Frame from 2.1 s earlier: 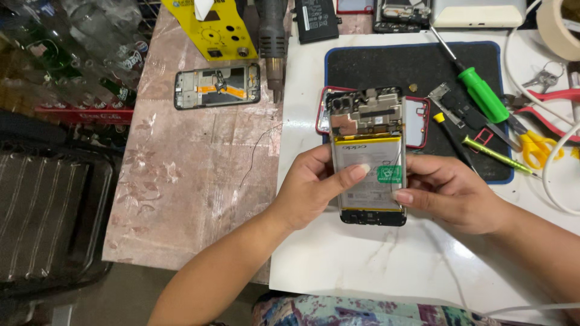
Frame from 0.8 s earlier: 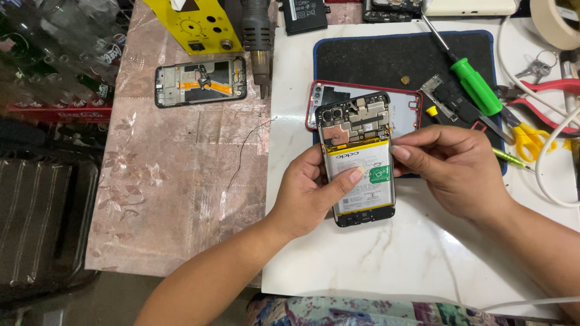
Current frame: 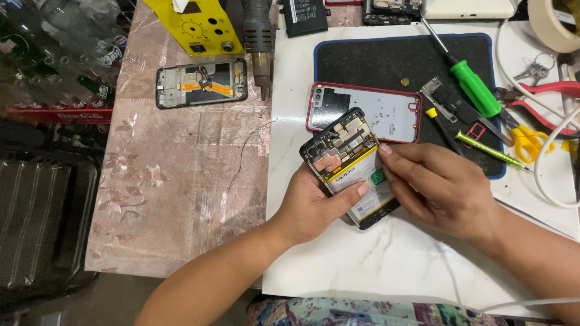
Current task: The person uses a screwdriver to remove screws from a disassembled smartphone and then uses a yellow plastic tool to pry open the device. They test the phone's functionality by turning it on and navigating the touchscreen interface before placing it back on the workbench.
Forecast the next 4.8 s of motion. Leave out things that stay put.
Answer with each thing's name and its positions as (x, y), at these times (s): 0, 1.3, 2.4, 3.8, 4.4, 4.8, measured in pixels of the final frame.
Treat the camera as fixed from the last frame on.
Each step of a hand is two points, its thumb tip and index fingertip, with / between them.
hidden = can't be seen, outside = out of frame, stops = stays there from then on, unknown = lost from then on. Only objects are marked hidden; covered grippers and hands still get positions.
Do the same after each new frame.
opened smartphone with exposed battery: (353, 168) (364, 178) (375, 208) (361, 181) (359, 185) (366, 193)
left hand: (364, 188)/(365, 162) (363, 188)/(377, 173) (358, 181)/(355, 177) (331, 152)/(331, 151) (345, 161)/(344, 159) (352, 174)/(353, 169)
right hand: (391, 172)/(383, 152) (396, 173)/(383, 151) (383, 189)/(371, 175) (393, 179)/(392, 165) (391, 181)/(389, 172) (385, 178)/(379, 168)

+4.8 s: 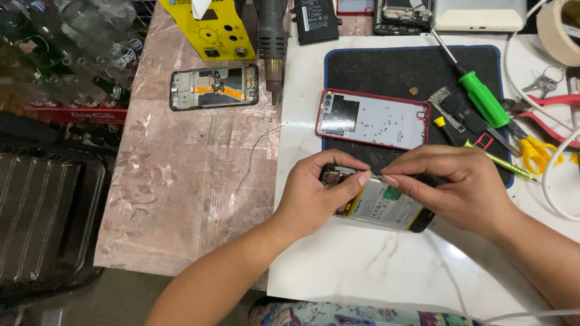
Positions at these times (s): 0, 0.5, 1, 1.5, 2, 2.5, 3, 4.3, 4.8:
opened smartphone with exposed battery: (377, 198) (381, 202) (385, 204) (381, 202) (377, 198) (377, 198) (372, 196) (360, 199) (356, 193)
left hand: (364, 179)/(364, 174) (369, 185)/(369, 179) (372, 186)/(370, 179) (367, 181)/(366, 176) (362, 175)/(361, 169) (363, 174)/(360, 169) (356, 170)/(355, 166) (390, 233)/(398, 178) (393, 221)/(397, 164)
right hand: (396, 184)/(390, 174) (393, 188)/(388, 179) (410, 197)/(404, 187) (430, 200)/(422, 186) (443, 197)/(434, 183) (444, 192)/(433, 188) (435, 190)/(422, 185) (414, 179)/(417, 175) (410, 167)/(418, 161)

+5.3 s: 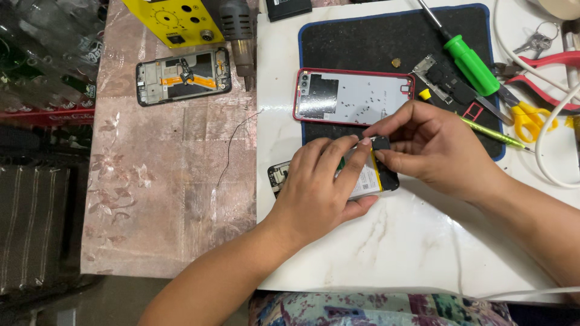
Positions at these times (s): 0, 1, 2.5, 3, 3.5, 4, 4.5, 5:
slim lime-green precision screwdriver: (494, 134) (494, 134) (494, 134) (494, 134) (491, 131) (484, 75) (387, 96) (366, 95)
left hand: (371, 200)/(365, 143) (364, 201)/(358, 145) (367, 212)/(357, 148) (366, 211)/(358, 147) (364, 213)/(356, 148) stops
right hand: (382, 155)/(381, 132) (509, 173)/(509, 162) (495, 186)/(503, 169) (488, 185)/(494, 164) (486, 142)/(483, 110) (483, 57)/(488, 59) (381, 105)/(374, 95) (372, 98)/(363, 90)

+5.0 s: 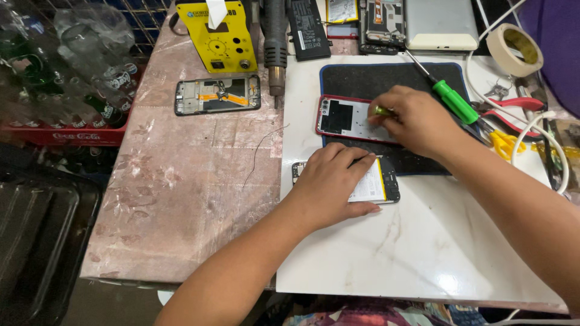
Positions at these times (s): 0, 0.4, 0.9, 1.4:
slim lime-green precision screwdriver: (379, 112) (418, 153) (426, 176) (419, 186)
right hand: (381, 118)/(374, 111) (406, 164)/(406, 156) (424, 182)/(413, 173) (418, 190)/(404, 179)

